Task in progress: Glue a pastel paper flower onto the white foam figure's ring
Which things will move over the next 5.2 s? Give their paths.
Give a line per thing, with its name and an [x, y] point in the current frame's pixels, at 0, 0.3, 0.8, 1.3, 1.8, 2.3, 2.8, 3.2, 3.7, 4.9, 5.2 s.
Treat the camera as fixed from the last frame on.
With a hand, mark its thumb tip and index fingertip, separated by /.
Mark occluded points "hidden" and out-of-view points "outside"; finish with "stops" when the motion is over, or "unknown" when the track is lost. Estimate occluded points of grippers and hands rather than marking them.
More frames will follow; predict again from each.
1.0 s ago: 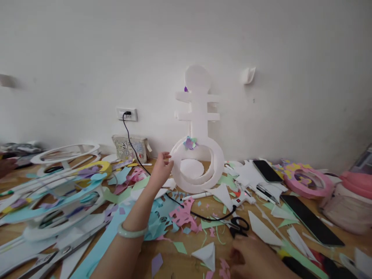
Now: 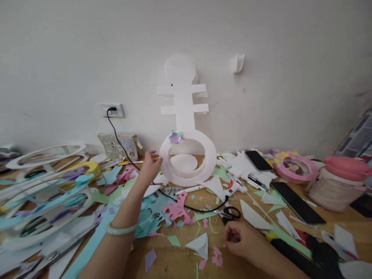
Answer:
left hand: [161, 154]/[159, 151] [160, 157]/[157, 152] [220, 214]/[222, 217] [224, 220]/[227, 224] [212, 228]/[218, 232] [200, 236]/[203, 239] unknown

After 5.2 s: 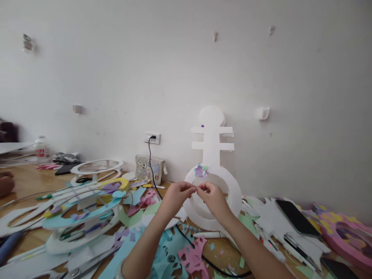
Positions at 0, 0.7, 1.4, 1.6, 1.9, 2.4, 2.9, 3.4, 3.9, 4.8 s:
left hand: [195, 188]/[197, 192] [194, 173]/[196, 174] [196, 170]/[199, 172] [196, 170]/[200, 172] [198, 170]/[199, 170] [198, 169]/[199, 171] [198, 171]/[192, 164] [199, 172]/[197, 172] stops
right hand: [196, 190]/[196, 193] [220, 174]/[223, 168] [220, 175]/[219, 168] stops

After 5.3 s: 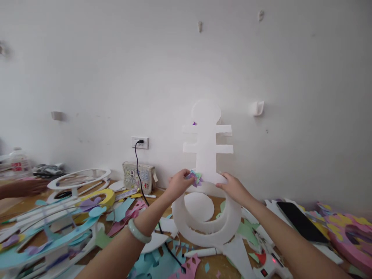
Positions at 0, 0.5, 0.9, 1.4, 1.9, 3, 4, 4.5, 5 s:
left hand: [193, 178]/[193, 179] [186, 180]/[187, 175] outside outside outside outside unknown
right hand: [217, 184]/[216, 177] [222, 184]/[221, 176] outside outside outside outside outside unknown

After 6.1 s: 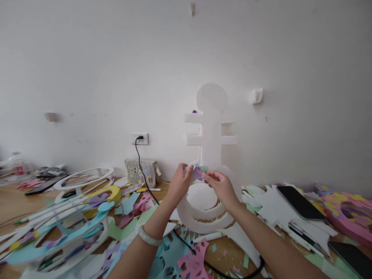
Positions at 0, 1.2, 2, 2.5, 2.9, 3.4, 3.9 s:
white foam figure with pastel flower: [211, 159] hidden [217, 142] [220, 131] [220, 130] [226, 124] [224, 124]
small pink paper piece: [202, 174] [179, 208] [197, 212] [204, 211] [204, 211] [208, 210] [210, 207]
right hand: [204, 175]/[204, 178] [194, 224]/[194, 226] [207, 222]/[206, 228] [210, 215]/[212, 221] [208, 214]/[211, 219] [209, 212]/[214, 218] [213, 210]/[216, 216]

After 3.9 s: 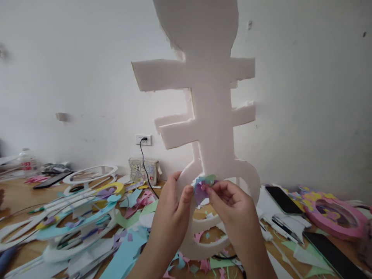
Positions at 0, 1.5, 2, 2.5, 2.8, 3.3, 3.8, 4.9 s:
white foam figure with pastel flower: [214, 132] [214, 139] [213, 140] [213, 140] [213, 139] [215, 136] [213, 137] [210, 135]
left hand: [190, 181]/[188, 176] [187, 181]/[188, 178] [187, 181]/[187, 178] [187, 181]/[188, 178] [187, 181]/[187, 177] [201, 190]/[187, 177] stops
right hand: [205, 187]/[208, 193] [209, 193]/[206, 193] [207, 196]/[205, 194] [207, 198]/[204, 194] [207, 194]/[205, 196] [208, 192]/[209, 195] [211, 191]/[207, 195] [211, 193]/[211, 193]

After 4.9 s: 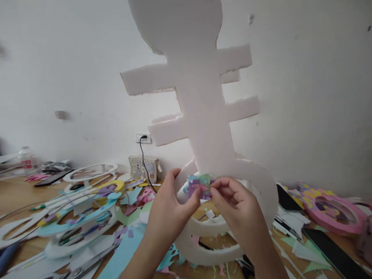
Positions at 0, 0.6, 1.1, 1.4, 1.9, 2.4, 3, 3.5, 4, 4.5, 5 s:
white foam figure with pastel flower: [209, 132] [209, 132] [209, 130] [210, 130] [210, 132] [208, 144] [209, 154] [214, 139] [216, 139] [218, 139] [211, 140]
left hand: [198, 185]/[187, 175] [199, 185]/[186, 174] [199, 185]/[186, 175] [197, 187]/[185, 174] [198, 186]/[186, 174] [188, 179]/[187, 172] [195, 185]/[181, 167] [198, 187]/[180, 167] [198, 192]/[182, 168] [199, 193]/[183, 168] [194, 189]/[180, 167]
right hand: [210, 190]/[209, 190] [206, 193]/[207, 196] [204, 192]/[204, 196] [205, 191]/[205, 196] [208, 190]/[211, 194] [214, 182]/[210, 188] [211, 183]/[209, 182] [211, 186]/[204, 183] [210, 188]/[205, 189] [210, 189]/[205, 189] [233, 177]/[231, 180]

